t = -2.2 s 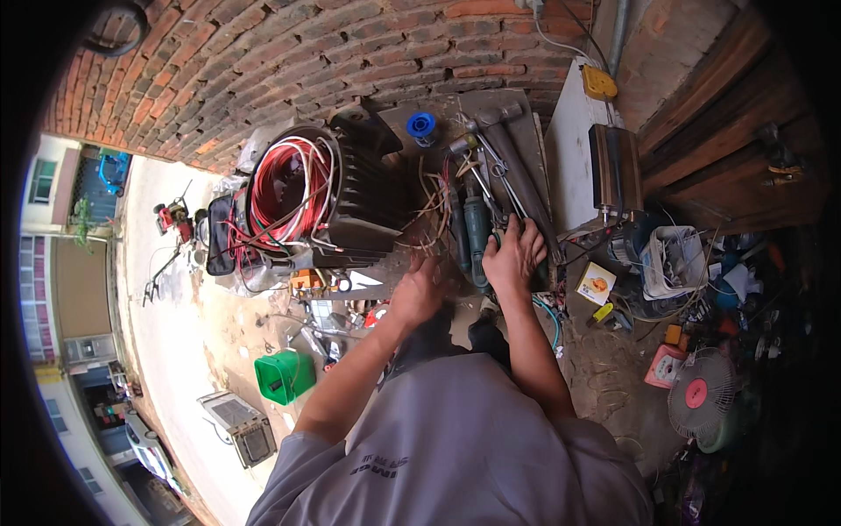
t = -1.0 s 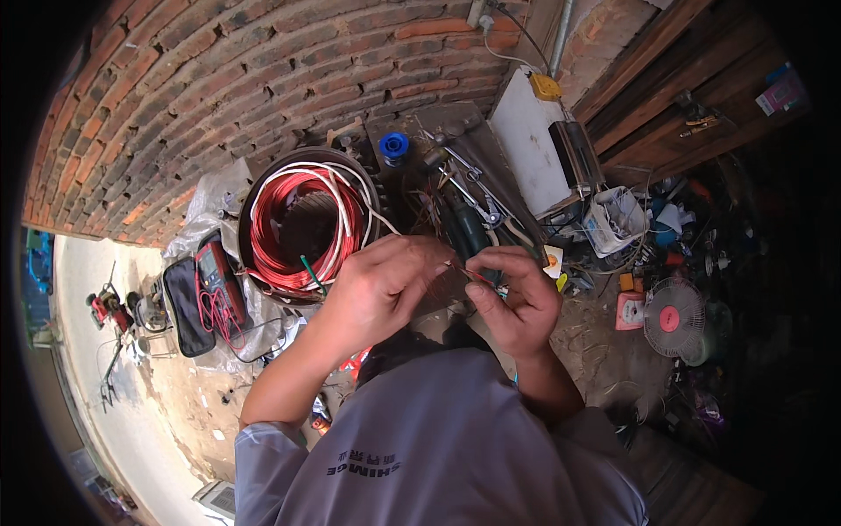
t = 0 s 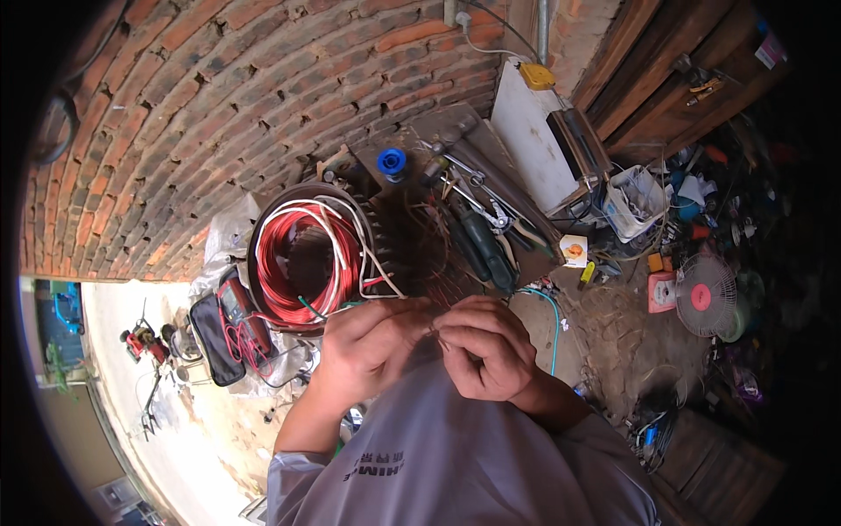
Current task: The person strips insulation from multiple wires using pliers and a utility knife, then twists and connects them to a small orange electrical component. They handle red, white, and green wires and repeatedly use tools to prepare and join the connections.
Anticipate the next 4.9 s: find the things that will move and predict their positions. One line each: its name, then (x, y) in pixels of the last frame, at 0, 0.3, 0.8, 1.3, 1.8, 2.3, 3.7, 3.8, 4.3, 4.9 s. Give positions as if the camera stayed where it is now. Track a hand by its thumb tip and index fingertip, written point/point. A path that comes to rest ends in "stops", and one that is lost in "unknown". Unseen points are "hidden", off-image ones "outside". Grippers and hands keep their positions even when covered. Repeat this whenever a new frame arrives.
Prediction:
white-sleeved motor lead wire: (389, 281) (388, 283) (382, 268) (377, 262) (377, 259) (376, 256) (374, 251) (374, 249) (381, 259) (380, 278)
left hand: (420, 323)/(420, 320) (420, 329)/(427, 316) (429, 315)/(435, 305) (442, 298)/(442, 292) (444, 284)/(448, 276) (451, 272)/(454, 265) (441, 285)/(438, 268) (438, 289)/(435, 267) (421, 303)/(424, 299) (422, 344)/(398, 324)
right hand: (445, 335)/(448, 329) (447, 334)/(453, 324) (458, 317)/(463, 308) (460, 292)/(466, 279) (475, 273)/(479, 263) (475, 257)/(474, 251) (480, 261)/(474, 258) (475, 262)/(471, 258) (456, 289)/(460, 279) (450, 316)/(454, 315)

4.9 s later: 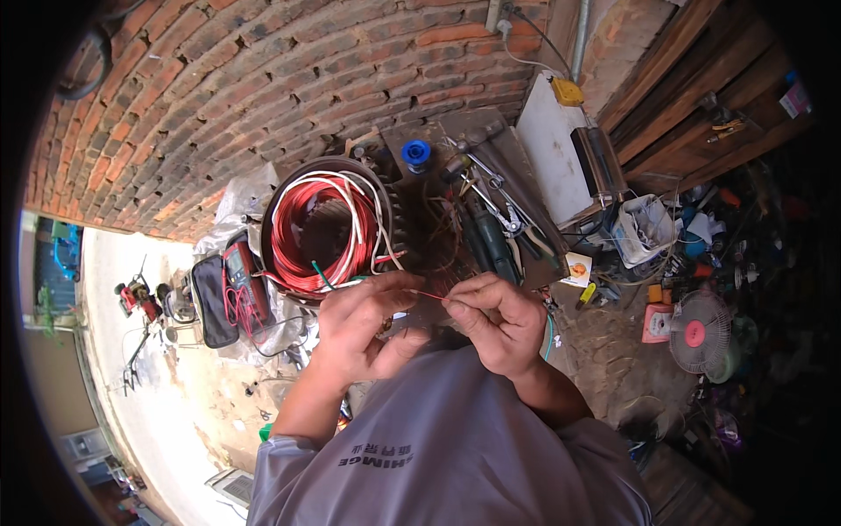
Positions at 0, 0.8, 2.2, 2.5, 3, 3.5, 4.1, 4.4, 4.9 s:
dark green electric wire stripping tool: (489, 237) (489, 237) (543, 310) (535, 339) (527, 345) (498, 335) (482, 328) stops
white-sleeved motor lead wire: (393, 258) (398, 269) (411, 275) (419, 282) stops
left hand: (427, 324)/(406, 302) (430, 324)/(435, 310) (441, 328)/(434, 320) stops
right hand: (456, 303)/(460, 302) (471, 323)/(478, 319) (551, 319)/(540, 284) (542, 371)/(550, 330) (541, 382)/(553, 332) (514, 371)/(533, 324) (501, 366)/(521, 322) (493, 361)/(512, 314) (496, 360)/(511, 307)

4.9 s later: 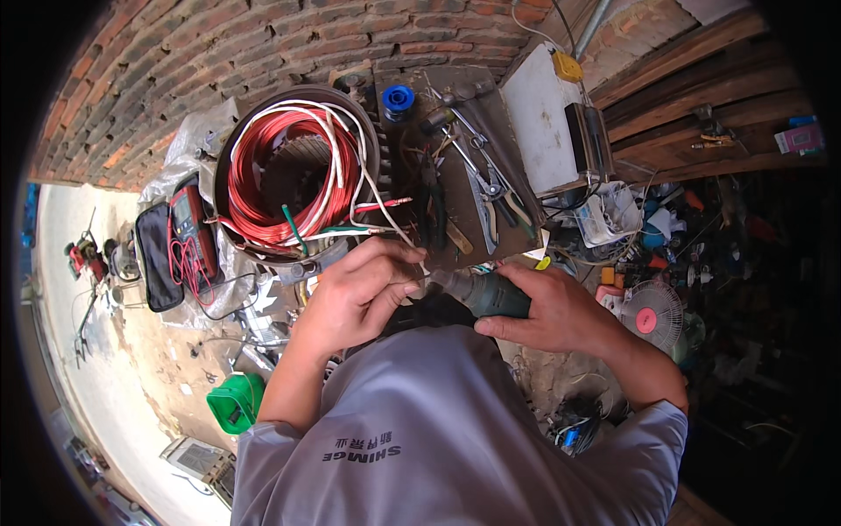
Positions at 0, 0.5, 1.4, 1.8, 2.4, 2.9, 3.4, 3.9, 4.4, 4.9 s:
dark green electric wire stripping tool: (491, 293) (493, 297) (506, 310) (513, 313) (518, 316) (538, 308) (543, 296) (549, 296) (553, 301) (549, 310)
white-sleeved motor lead wire: (403, 235) (404, 234) (401, 238) (400, 236) (398, 237) (371, 259) (360, 262) (383, 255) (406, 242) (391, 249)
left hand: (413, 288)/(411, 283) (412, 287)/(406, 285) (405, 287)/(399, 287) (405, 285)/(392, 288) (405, 287)/(394, 289) (384, 302)/(377, 290) (368, 294)/(362, 294) (382, 286)/(396, 278) (415, 263)/(424, 258) (420, 262)/(415, 270)
right hand: (482, 332)/(496, 275) (484, 335)/(498, 291) (498, 345)/(514, 311) (504, 348)/(519, 317) (511, 351)/(523, 317) (531, 333)/(527, 307) (539, 315)/(528, 294) (545, 315)/(537, 293) (551, 321)/(541, 300) (542, 331)/(538, 309)

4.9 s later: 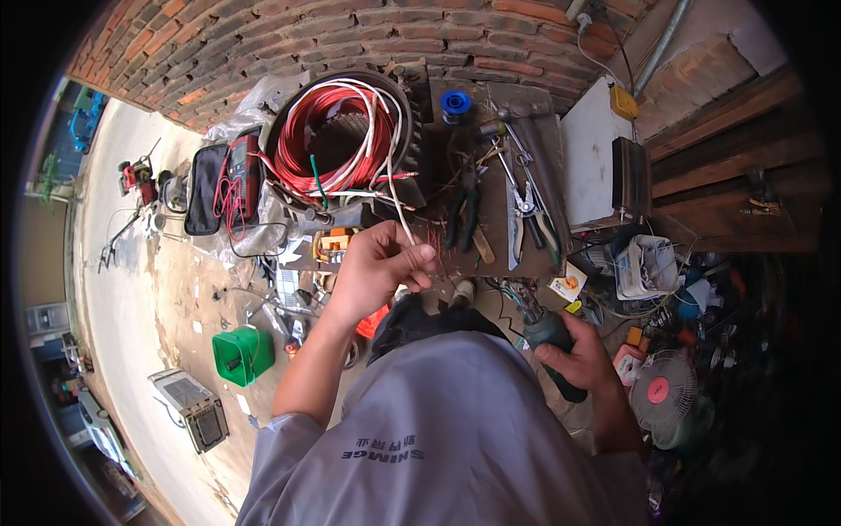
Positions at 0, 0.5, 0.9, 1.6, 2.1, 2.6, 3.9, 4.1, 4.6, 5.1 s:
dark green electric wire stripping tool: (547, 334) (523, 341) (518, 345) (520, 349) (507, 345) (505, 349) (466, 321) (465, 321) (457, 308) (457, 309)
left hand: (428, 246)/(423, 254) (427, 277)/(423, 269) (435, 286)/(428, 273) (401, 268)/(407, 249) (394, 281)/(388, 264) (383, 281)/(372, 268) (394, 279)/(392, 266) (395, 278)/(388, 269) (390, 277)/(379, 269) (388, 276)/(374, 272)
right hand: (532, 352)/(537, 331) (505, 361)/(515, 331) (500, 364)/(512, 335) (497, 371)/(514, 339) (481, 372)/(506, 337) (478, 378)/(507, 338) (437, 343)/(480, 320) (436, 342)/(478, 320) (431, 328)/(469, 306) (428, 329)/(467, 312)

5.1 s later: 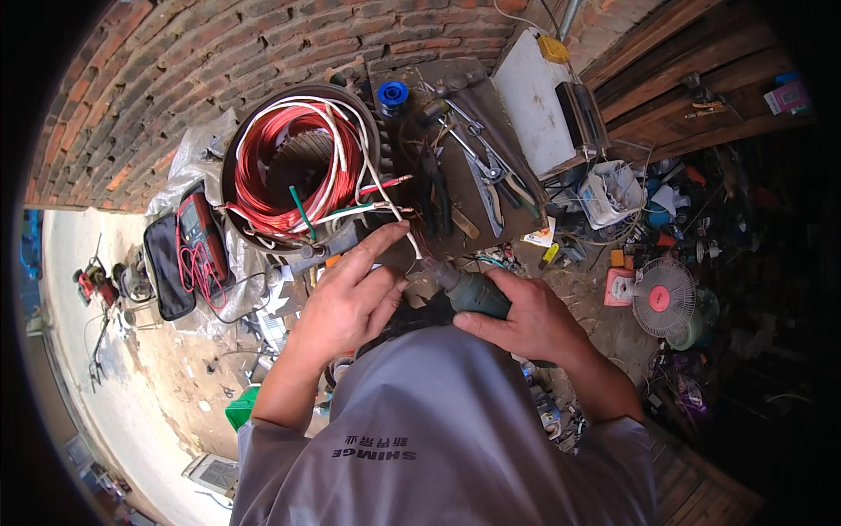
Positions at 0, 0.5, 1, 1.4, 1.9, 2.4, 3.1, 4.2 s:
dark green electric wire stripping tool: (476, 292) (480, 298) (487, 307) (494, 313) (499, 316) (505, 319) (473, 185) (451, 181)
white-sleeved motor lead wire: (410, 235) (409, 236) (410, 236) (411, 236) (410, 235) (411, 235) (387, 229) (377, 246)
left hand: (400, 286)/(385, 287) (398, 288)/(390, 284) (400, 284)/(385, 286) (396, 285)/(387, 284) (399, 284)/(380, 288) (397, 284)/(383, 287) (328, 256)/(393, 248) (437, 316)/(443, 327)
right hand: (459, 321)/(484, 291) (464, 328)/(487, 296) (470, 336)/(493, 308) (475, 341)/(501, 313) (479, 345)/(505, 318) (482, 348)/(504, 320) (456, 189)/(474, 176) (445, 191)/(462, 161)

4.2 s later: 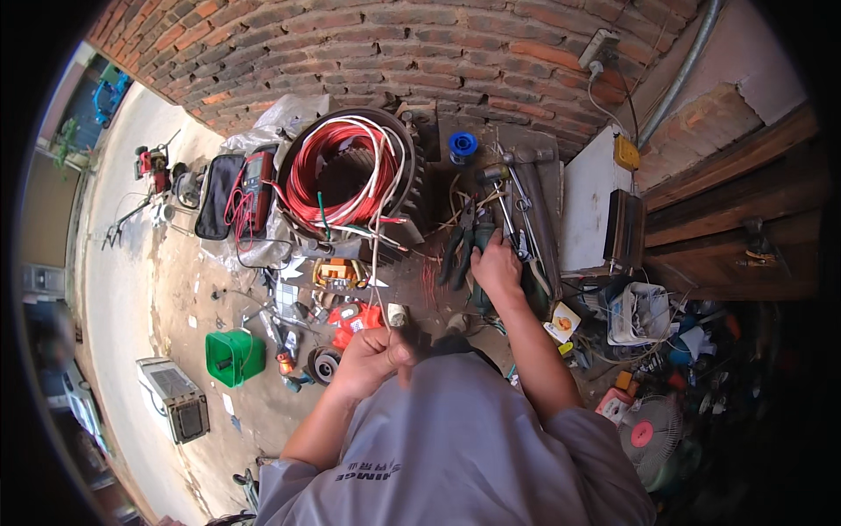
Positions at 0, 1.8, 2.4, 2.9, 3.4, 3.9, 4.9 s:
dark green electric wire stripping tool: (484, 243) hidden hidden (462, 263) stops
dark-handled pliers: (457, 247) (471, 360) (369, 358) (321, 328) (316, 306) (318, 304) (330, 303)
green-sleeved motor lead wire: (323, 213) hidden hidden (325, 283) (326, 285) (327, 285) (339, 289)
left hand: (398, 347)/(400, 359) (372, 235)/(375, 223) (353, 298)/(358, 284) (342, 281)/(349, 276) (336, 281)/(345, 275) (336, 284)/(341, 279) (346, 282)/(349, 276)
right hand: (476, 250)/(504, 230) (491, 359)/(502, 344) (413, 367)/(449, 333) (363, 336)/(396, 312) (348, 315)/(381, 286) (343, 317)/(378, 286) (332, 316)/(374, 299)

